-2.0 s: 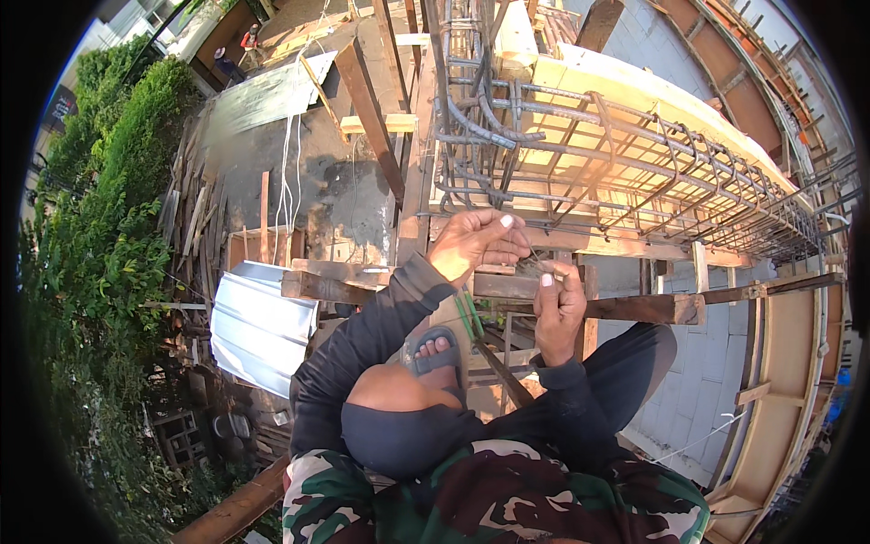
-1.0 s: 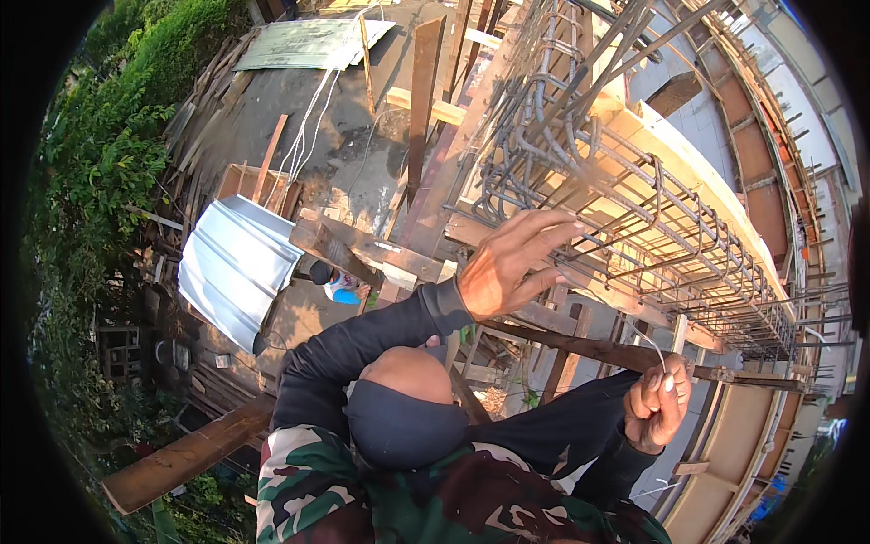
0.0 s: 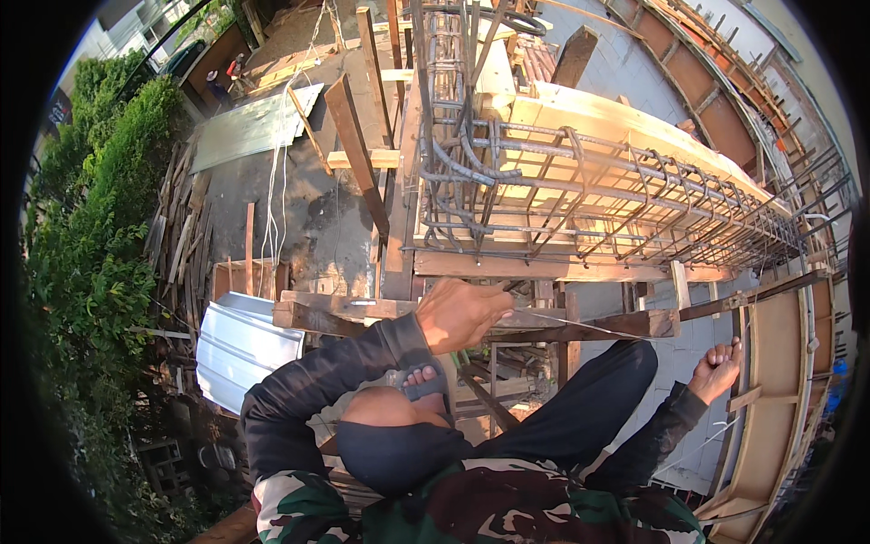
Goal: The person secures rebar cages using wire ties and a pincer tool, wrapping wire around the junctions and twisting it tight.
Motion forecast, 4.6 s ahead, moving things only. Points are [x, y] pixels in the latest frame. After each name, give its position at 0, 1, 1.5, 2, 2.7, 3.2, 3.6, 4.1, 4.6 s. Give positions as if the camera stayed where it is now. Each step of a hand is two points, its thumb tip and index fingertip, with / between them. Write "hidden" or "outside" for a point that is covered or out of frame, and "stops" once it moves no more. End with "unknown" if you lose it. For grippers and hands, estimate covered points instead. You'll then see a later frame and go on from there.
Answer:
thin tie wire: [585, 325] [491, 330] [483, 330] [474, 331] [466, 336] [464, 337] [457, 334] stops
left hand: [499, 315]/[504, 308] [467, 328]/[466, 327] [433, 225]/[429, 209] [439, 230]/[439, 225] [430, 236]/[435, 226] [432, 222]/[432, 217] [425, 218]/[430, 213] [422, 212]/[428, 209] [430, 216]/[432, 214]
right hand: [741, 342]/[736, 337] [499, 339]/[497, 330] [489, 328]/[487, 326] [479, 333]/[479, 331] [473, 339]/[477, 338] [472, 341]/[471, 337] [469, 342]/[469, 337] stops

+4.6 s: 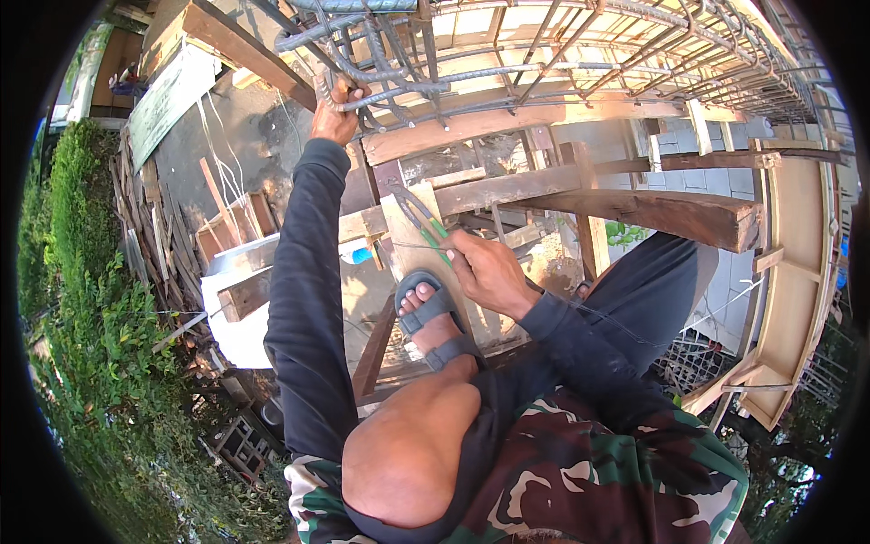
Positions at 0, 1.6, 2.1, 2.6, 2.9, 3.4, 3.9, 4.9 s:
thin tie wire: [432, 248] [447, 185] [406, 146] [389, 134] [383, 123] hidden hidden [380, 133]
left hand: [358, 92]/[361, 89] [374, 115]/[371, 94] [371, 115]/[367, 99] [363, 128]/[375, 101] [363, 129]/[373, 95] [366, 119]/[369, 109] [370, 112]/[371, 111] [356, 131]/[359, 125]
right hand: [455, 256]/[451, 248] [452, 179]/[448, 169] [405, 150]/[400, 143] [386, 134]/[389, 112] [386, 129]/[383, 114] [383, 127]/[380, 115] [395, 137]/[393, 113] [402, 134]/[398, 129]

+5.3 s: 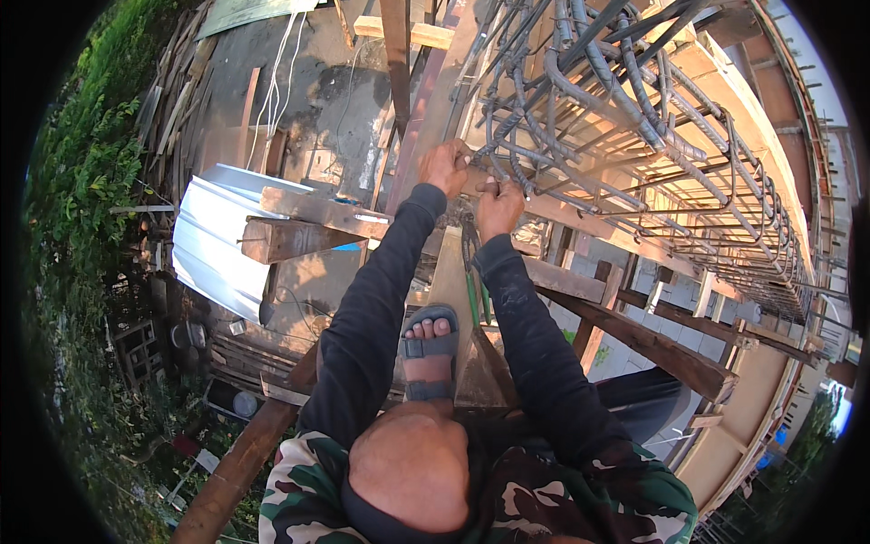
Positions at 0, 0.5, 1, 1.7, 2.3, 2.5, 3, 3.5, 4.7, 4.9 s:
left hand: [463, 158]/[464, 154] [458, 165]/[459, 164] [481, 171]/[481, 172] [481, 172]/[480, 173] [480, 173]/[478, 173] [476, 175]/[474, 174] [477, 173]/[475, 172] [479, 176]/[473, 174] [476, 161]/[479, 167] [478, 162]/[478, 169]
right hand: [495, 181]/[493, 180] [494, 179]/[493, 168] [478, 200]/[476, 193] [489, 169]/[489, 172] [487, 163]/[498, 164] [486, 164]/[500, 173] [481, 170]/[478, 169] [486, 168]/[485, 165] [477, 179]/[471, 175] [482, 180]/[479, 172]

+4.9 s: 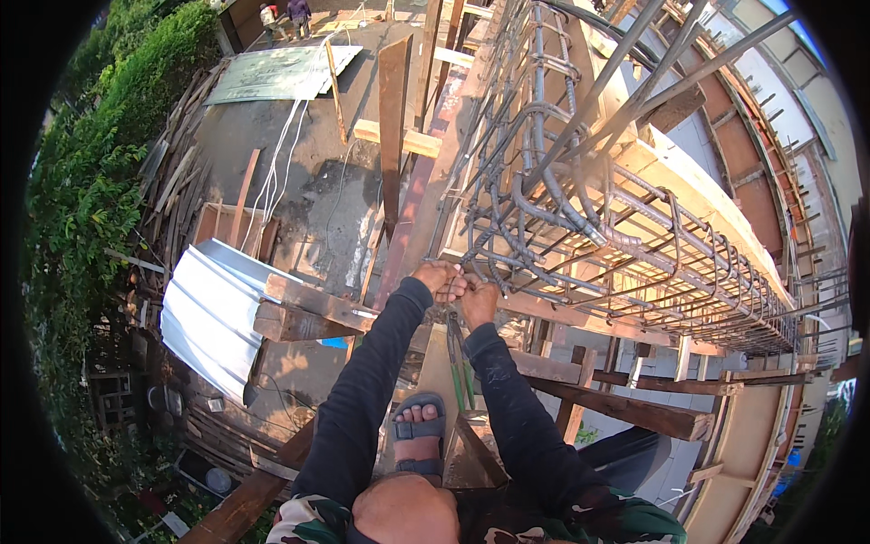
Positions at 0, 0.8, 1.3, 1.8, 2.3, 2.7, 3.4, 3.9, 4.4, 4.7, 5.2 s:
thin tie wire: [462, 271] [461, 258] [463, 259] [462, 258] [456, 264] [456, 269] [449, 263] [451, 263] [448, 258] stops
right hand: [464, 281]/[461, 273] [446, 308]/[447, 300] [443, 319]/[440, 312] [436, 332]/[431, 331] [434, 328]/[428, 322] [432, 334]/[428, 332] [432, 381]/[436, 379] [430, 382]/[420, 404] [476, 351]/[478, 353] [442, 378]/[468, 352] [455, 373]/[470, 362]

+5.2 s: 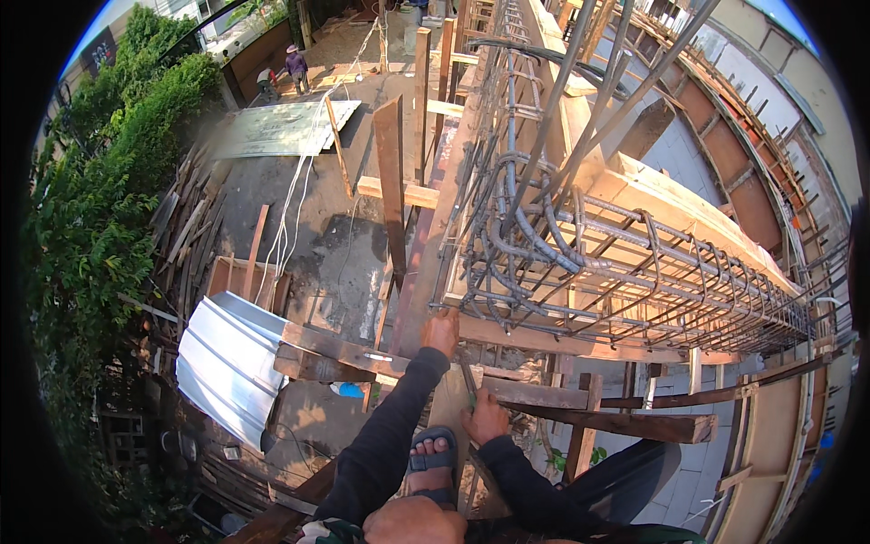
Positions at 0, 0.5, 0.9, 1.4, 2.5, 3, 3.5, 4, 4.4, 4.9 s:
green-handled pincers: [470, 390] [480, 376] [478, 366] [464, 357] [464, 354] [458, 352] [459, 363] [458, 352] [460, 364] [459, 366]
left hand: [457, 318]/[455, 317] [456, 320]/[456, 318] [456, 321]/[457, 315] [456, 319]/[456, 317] [460, 322]/[456, 323] [468, 321]/[472, 328] [476, 319]/[472, 330] [479, 325]/[479, 336] [476, 326]/[466, 337] [486, 327]/[478, 345]
right hand: [465, 409]/[480, 398] [476, 388]/[479, 384] [471, 390]/[474, 375] [462, 384]/[469, 360] [445, 373]/[451, 382] [446, 370]/[444, 374] [451, 379]/[459, 377] [446, 379]/[450, 383] [452, 383]/[459, 382] [449, 388]/[453, 387]

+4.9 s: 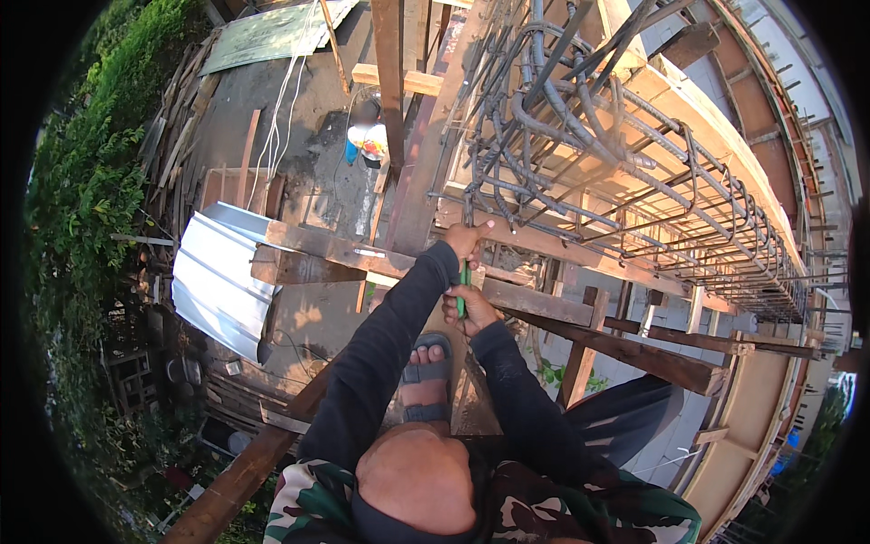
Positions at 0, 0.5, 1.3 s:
green-handled pincers: [465, 265] [469, 250] [481, 256]

